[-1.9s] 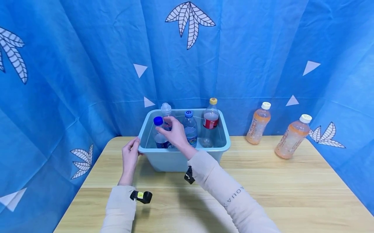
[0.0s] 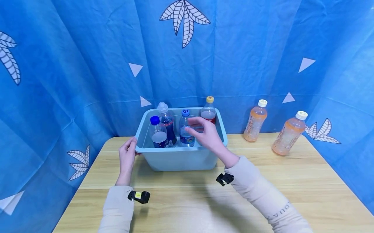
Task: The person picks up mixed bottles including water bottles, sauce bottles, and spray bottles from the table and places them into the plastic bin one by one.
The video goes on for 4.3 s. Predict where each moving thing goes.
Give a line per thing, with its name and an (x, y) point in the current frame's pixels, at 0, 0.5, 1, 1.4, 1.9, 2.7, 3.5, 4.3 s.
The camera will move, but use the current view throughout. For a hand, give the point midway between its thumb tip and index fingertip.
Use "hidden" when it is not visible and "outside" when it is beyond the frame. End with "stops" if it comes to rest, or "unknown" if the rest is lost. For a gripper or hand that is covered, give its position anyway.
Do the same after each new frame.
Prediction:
right hand: (184, 125) (197, 123) (213, 119) (222, 119) (231, 118) (247, 113) (259, 109) (263, 107)

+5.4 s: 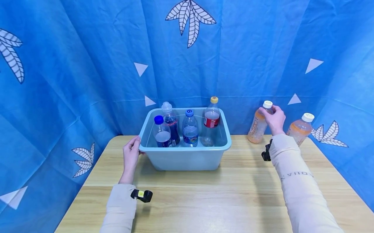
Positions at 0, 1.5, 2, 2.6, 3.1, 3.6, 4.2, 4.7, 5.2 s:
orange drink bottle with white cap: (259, 123) (259, 123) (259, 123) (254, 122) (253, 121) (254, 119) (254, 115) (252, 111) (246, 109)
right hand: (265, 106) (265, 107) (264, 108) (259, 107) (260, 107) (263, 105) (266, 100) (266, 97) (260, 95)

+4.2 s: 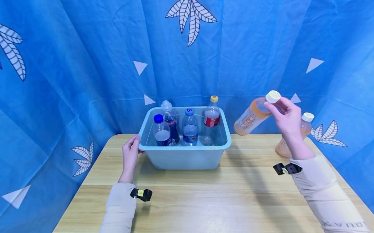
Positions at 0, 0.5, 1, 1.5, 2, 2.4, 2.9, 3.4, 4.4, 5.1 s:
orange drink bottle with white cap: (255, 115) (253, 111) (247, 109) (240, 109) (230, 112) (223, 115) (214, 119) (206, 124) (196, 128) (192, 130)
right hand: (266, 100) (266, 97) (261, 95) (254, 96) (243, 98) (236, 101) (224, 106) (215, 110) (199, 115) (192, 117)

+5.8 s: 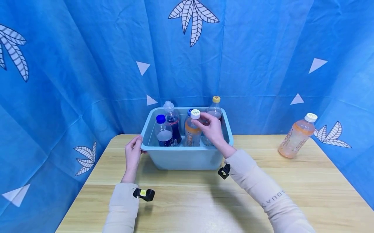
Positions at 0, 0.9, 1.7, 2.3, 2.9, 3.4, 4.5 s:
right hand: (191, 117) (187, 120) (186, 122) (185, 123) (186, 124) (185, 124) (190, 124)

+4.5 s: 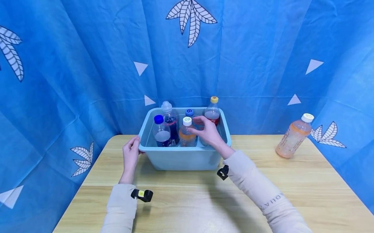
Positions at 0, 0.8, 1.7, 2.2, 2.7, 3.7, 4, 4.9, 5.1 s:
right hand: (188, 124) (201, 124) (222, 128) (235, 129) (249, 130) (277, 128) (285, 129) (307, 127) (310, 125)

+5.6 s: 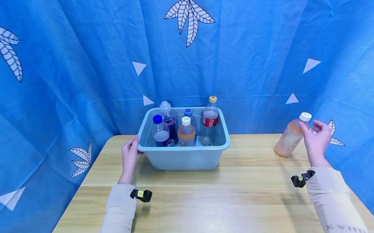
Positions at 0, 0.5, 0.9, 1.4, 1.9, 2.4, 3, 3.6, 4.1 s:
orange drink bottle with white cap: (292, 135) (292, 135) (292, 135) (292, 136) (292, 136) (292, 136) (287, 134) (275, 130) (267, 125)
right hand: (308, 121) (304, 120) (303, 119) (301, 118) (301, 119) (302, 119) (296, 116) (283, 114) (275, 110)

